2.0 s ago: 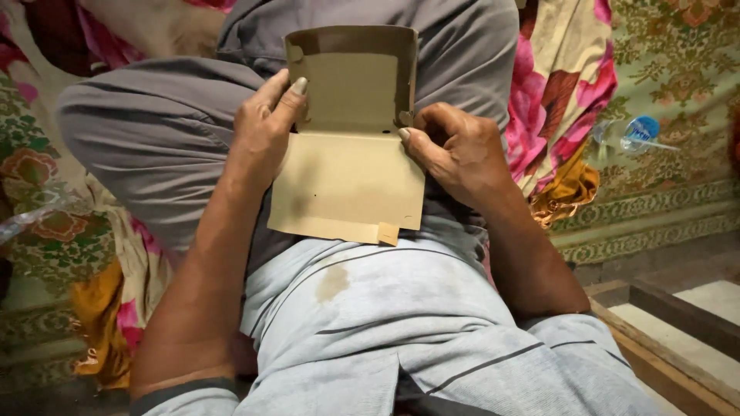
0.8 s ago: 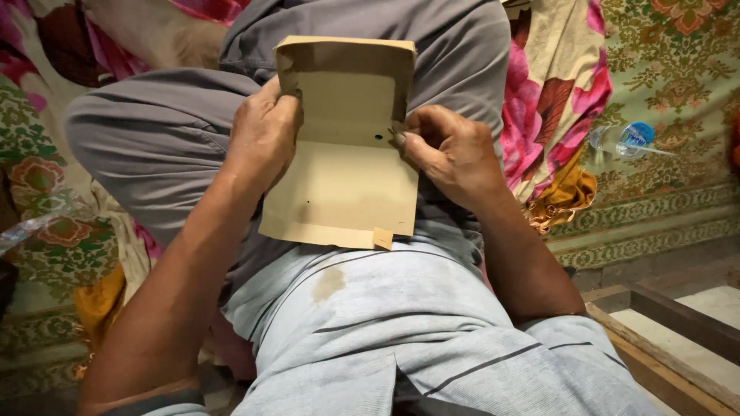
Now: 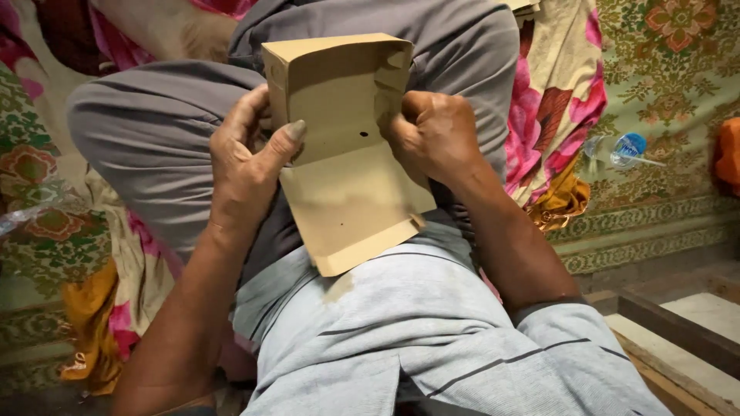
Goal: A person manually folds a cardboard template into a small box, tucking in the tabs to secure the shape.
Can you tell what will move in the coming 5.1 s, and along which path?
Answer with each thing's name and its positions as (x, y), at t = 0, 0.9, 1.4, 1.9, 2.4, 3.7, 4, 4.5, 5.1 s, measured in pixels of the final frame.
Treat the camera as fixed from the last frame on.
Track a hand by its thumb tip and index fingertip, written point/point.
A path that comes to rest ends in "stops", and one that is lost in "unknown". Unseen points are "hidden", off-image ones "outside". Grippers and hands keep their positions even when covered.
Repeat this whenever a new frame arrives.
tan cardboard box: (345, 150) (340, 150) (341, 147) (346, 142) (368, 141) (380, 121) (382, 122) (377, 127) (359, 139)
left hand: (306, 121)/(288, 86) (304, 128)/(283, 98) (289, 118)/(280, 96) (292, 122)/(282, 98) (313, 130)/(289, 94) (324, 191)/(325, 186) (335, 197)/(333, 188) (343, 201)/(346, 196) (346, 205)/(358, 210)
right hand: (393, 117)/(401, 126) (396, 107)/(394, 112) (426, 157)/(426, 135) (433, 157)/(427, 109) (479, 133)/(426, 142) (445, 151)/(437, 135) (400, 166)/(404, 139) (405, 177)/(390, 167) (387, 197)/(378, 190)

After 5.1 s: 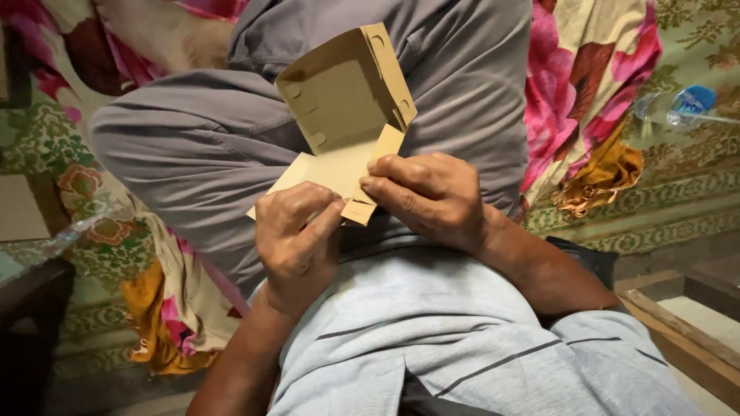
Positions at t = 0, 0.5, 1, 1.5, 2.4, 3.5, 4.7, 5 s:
left hand: (336, 202)/(346, 206) (330, 209)/(343, 213) (336, 209)/(343, 213) (337, 208)/(335, 206) (331, 188)/(337, 170) (339, 187)/(346, 178) (341, 194)/(350, 188) (340, 196)/(352, 190)
right hand: (373, 192)/(362, 185) (370, 197)/(366, 192) (378, 179)/(356, 148) (368, 177)/(356, 169) (372, 171)/(356, 165) (363, 197)/(359, 193) (373, 203)/(365, 193) (375, 206)/(365, 197)

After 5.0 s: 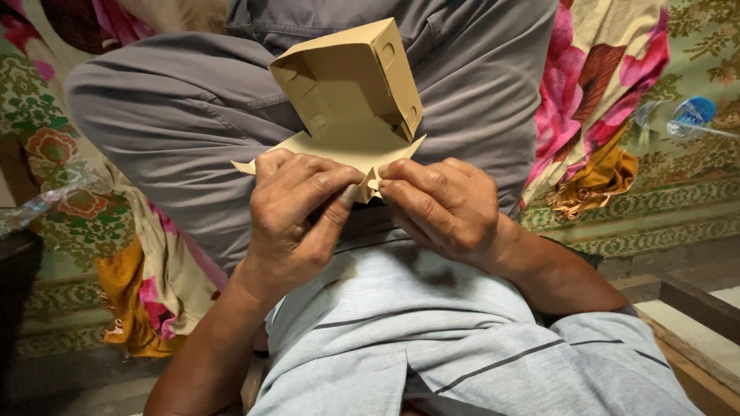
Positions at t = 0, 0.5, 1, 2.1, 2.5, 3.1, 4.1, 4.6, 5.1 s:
left hand: (354, 185)/(367, 179) (357, 189)/(372, 177) (348, 210)/(361, 174) (351, 207)/(368, 184) (367, 208)/(369, 182) (374, 210)/(362, 202) (378, 210)/(370, 203) (356, 199)/(344, 198) (332, 184)/(325, 179)
right hand: (388, 198)/(380, 188) (387, 200)/(378, 194) (387, 204)/(377, 190) (392, 194)/(382, 193) (394, 193)/(383, 188) (389, 196)/(366, 178) (385, 193)/(373, 188) (383, 182)/(373, 183) (388, 197)/(376, 192)

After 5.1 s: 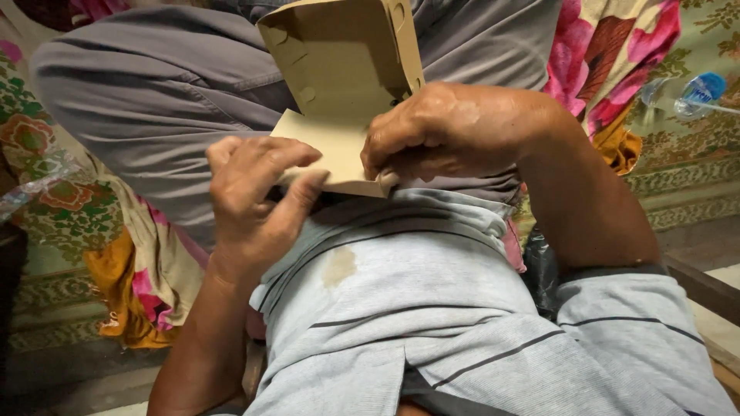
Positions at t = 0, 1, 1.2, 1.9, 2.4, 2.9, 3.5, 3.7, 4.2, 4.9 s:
tan cardboard box: (339, 101) (332, 119) (335, 115) (313, 107) (301, 122) (288, 132) (298, 134) (298, 138) (297, 134) (309, 109)
left hand: (325, 169)/(318, 164) (269, 181)/(267, 158) (311, 191)/(308, 180) (332, 174)/(318, 178) (336, 179)/(335, 156) (335, 187)/(329, 184) (275, 169)/(290, 182) (280, 176)/(292, 192) (280, 170)/(298, 178) (298, 175)/(311, 161)
right hand: (386, 182)/(373, 176) (462, 154)/(449, 158) (467, 129)/(460, 138) (487, 144)/(481, 104) (345, 188)/(334, 131) (334, 163)/(317, 137) (328, 165)/(327, 140) (325, 169)/(324, 140) (323, 164)/(318, 132) (306, 205)/(301, 179)

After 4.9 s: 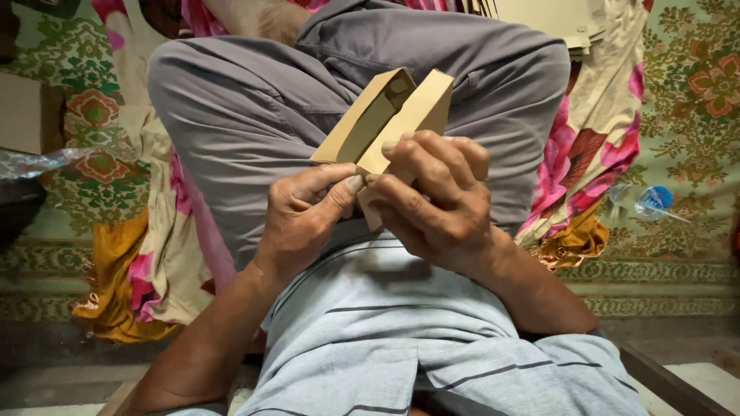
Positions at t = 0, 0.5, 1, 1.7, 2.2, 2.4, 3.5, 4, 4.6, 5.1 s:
tan cardboard box: (387, 133) (387, 131) (389, 126) (415, 124) (393, 120) (386, 118) (370, 122) (372, 129) (378, 126) (378, 127)
left hand: (357, 183)/(367, 175) (359, 200)/(374, 184) (385, 191)/(386, 186) (409, 154)/(424, 155) (424, 175)/(411, 145) (397, 166)/(396, 146) (438, 162)/(434, 164) (438, 155)/(432, 165) (448, 162)/(446, 169) (437, 162)/(443, 171)
right hand: (375, 198)/(374, 179) (381, 192)/(377, 164) (395, 184)/(394, 151) (441, 172)/(460, 105) (456, 155)/(463, 117) (456, 154)/(463, 118) (446, 164)/(453, 139) (455, 183)/(471, 150) (460, 176)/(471, 156) (464, 174)/(470, 169)

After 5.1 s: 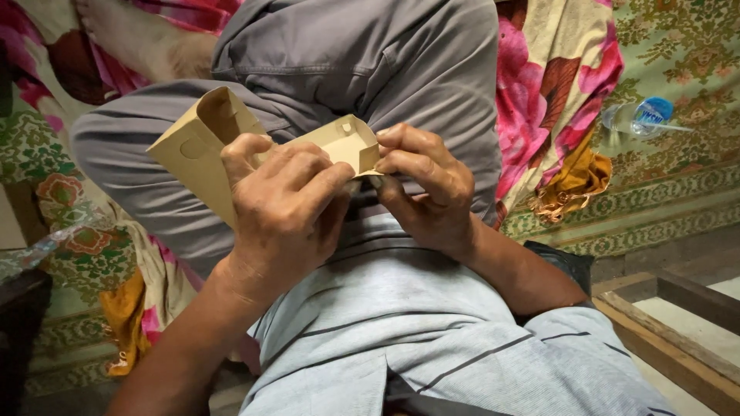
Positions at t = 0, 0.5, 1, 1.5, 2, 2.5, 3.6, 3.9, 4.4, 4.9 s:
tan cardboard box: (264, 154) (261, 154) (224, 128) (223, 130) (222, 131) (234, 140) (225, 143) (226, 141) (225, 142) (223, 147)
left hand: (339, 170)/(348, 177) (349, 173)/(346, 175) (295, 115)/(296, 106) (298, 123)/(295, 123) (311, 139)/(312, 144) (303, 168)/(320, 170) (337, 138)/(333, 127) (325, 138)/(325, 160) (302, 151)/(318, 161) (293, 156)/(307, 171)
right hand: (380, 170)/(380, 165) (379, 165)/(372, 159) (346, 134)/(339, 108) (342, 133)/(348, 112) (347, 147)/(343, 121) (356, 156)/(349, 153) (353, 178)/(351, 183) (356, 179)/(348, 179) (355, 180)/(343, 182) (351, 184)/(338, 186)

